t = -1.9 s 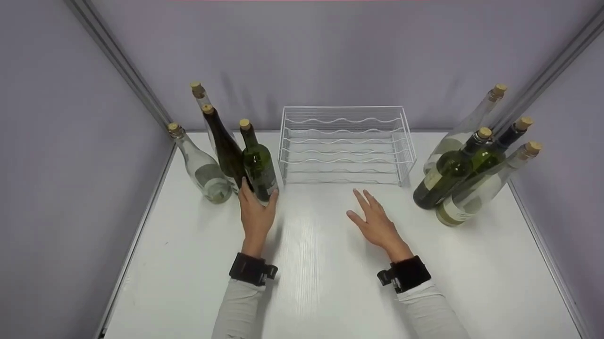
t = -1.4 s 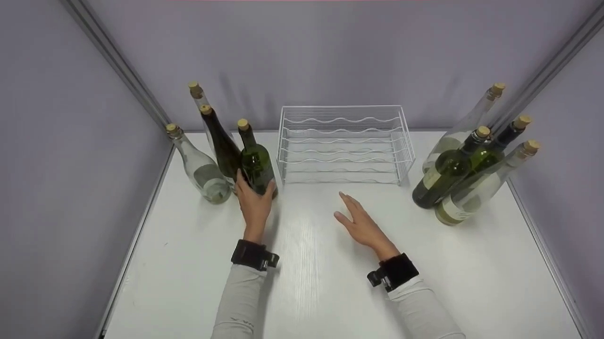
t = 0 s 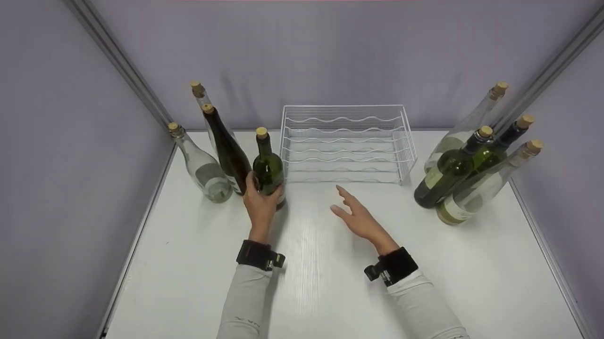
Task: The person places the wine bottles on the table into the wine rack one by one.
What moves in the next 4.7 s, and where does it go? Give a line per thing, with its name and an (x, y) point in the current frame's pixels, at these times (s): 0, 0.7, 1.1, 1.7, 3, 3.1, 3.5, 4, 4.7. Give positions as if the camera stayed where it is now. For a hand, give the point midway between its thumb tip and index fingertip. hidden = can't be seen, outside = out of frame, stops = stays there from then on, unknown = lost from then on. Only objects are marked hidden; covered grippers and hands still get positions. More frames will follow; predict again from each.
green wine bottle with cream label: (268, 173) (290, 188) (296, 201) (302, 213) (320, 215) (323, 216) (340, 208) (355, 201) (374, 188)
left hand: (267, 176) (285, 188) (296, 200) (303, 213) (314, 216) (314, 215) (314, 210) (321, 209) (336, 207)
right hand: (334, 196) (342, 188) (346, 184) (336, 215) (350, 231) (353, 232) (367, 229) (381, 224) (394, 219)

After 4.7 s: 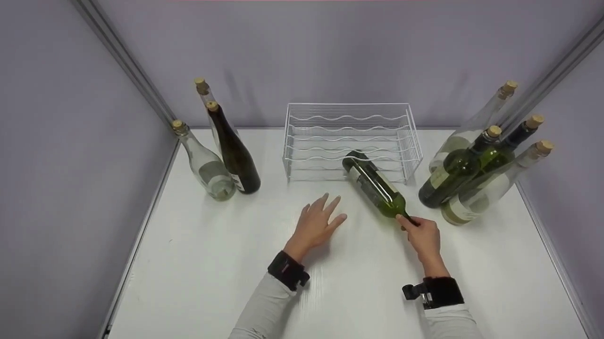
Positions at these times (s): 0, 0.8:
green wine bottle with cream label: (378, 187) (393, 174)

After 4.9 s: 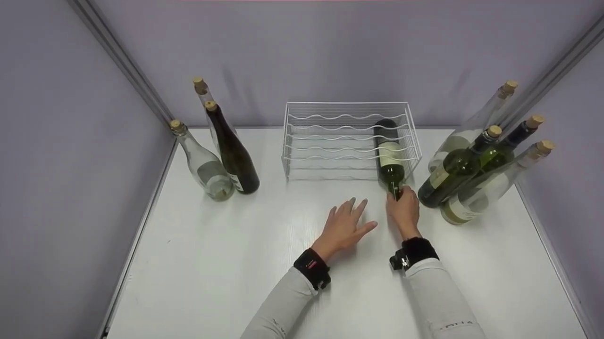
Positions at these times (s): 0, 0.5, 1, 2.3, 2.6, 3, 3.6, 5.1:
right hand: (394, 191) (393, 191) (393, 191) (350, 197) (346, 197) (339, 198) (326, 199) (309, 196)

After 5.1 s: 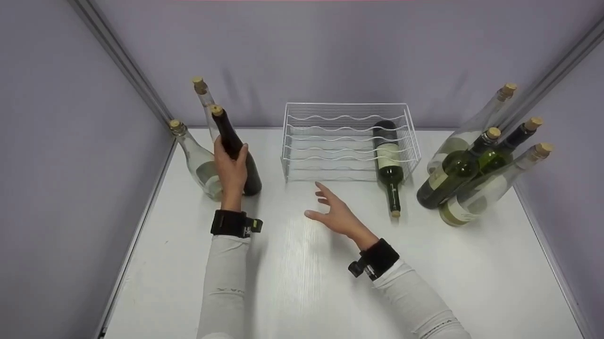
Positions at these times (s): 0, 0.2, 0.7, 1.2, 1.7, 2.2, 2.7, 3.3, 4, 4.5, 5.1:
tall tapered dark brown wine bottle: (239, 160) (243, 163) (248, 170) (256, 181) (266, 190) (276, 196) (285, 205) (292, 214) (305, 209) (319, 206) (336, 201)
left hand: (233, 138) (240, 142) (258, 152) (276, 166) (290, 183) (305, 196) (314, 208) (320, 216) (329, 214) (318, 204) (313, 204)
right hand: (309, 197) (309, 197) (315, 197) (322, 193) (327, 188) (329, 189) (327, 216) (328, 226) (342, 226) (357, 226) (372, 227)

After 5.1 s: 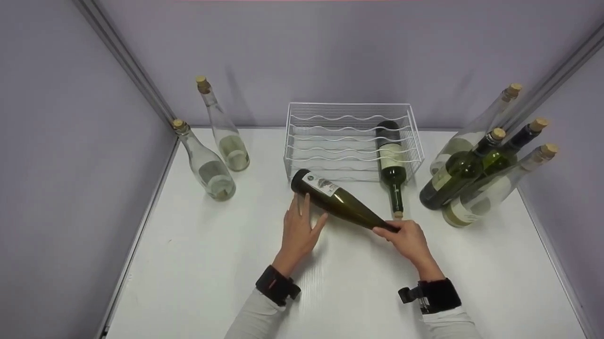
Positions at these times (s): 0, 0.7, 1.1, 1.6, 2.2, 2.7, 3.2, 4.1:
tall tapered dark brown wine bottle: (338, 202) (354, 188) (361, 184) (364, 176) (366, 171) (365, 165) (365, 161) (363, 160)
right hand: (375, 228) (384, 220) (387, 218) (379, 219) (374, 213) (369, 208) (367, 200) (363, 198)

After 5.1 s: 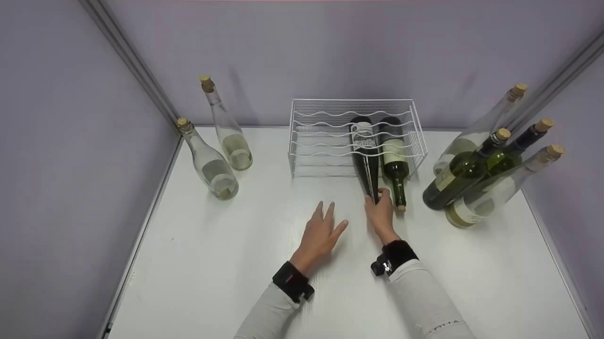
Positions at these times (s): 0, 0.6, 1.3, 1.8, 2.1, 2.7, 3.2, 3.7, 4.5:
dark green wine bottle with black neck foil: (460, 174) (460, 174) (460, 174) (460, 174) (460, 174) (459, 175) (457, 176) (450, 176) (448, 176)
left hand: (337, 212) (336, 211) (336, 212) (346, 210) (353, 207) (364, 205) (369, 203) unknown
right hand: (371, 192) (370, 198) (375, 198) (403, 194) (435, 190) (466, 169) (464, 165) (456, 167) (451, 167)

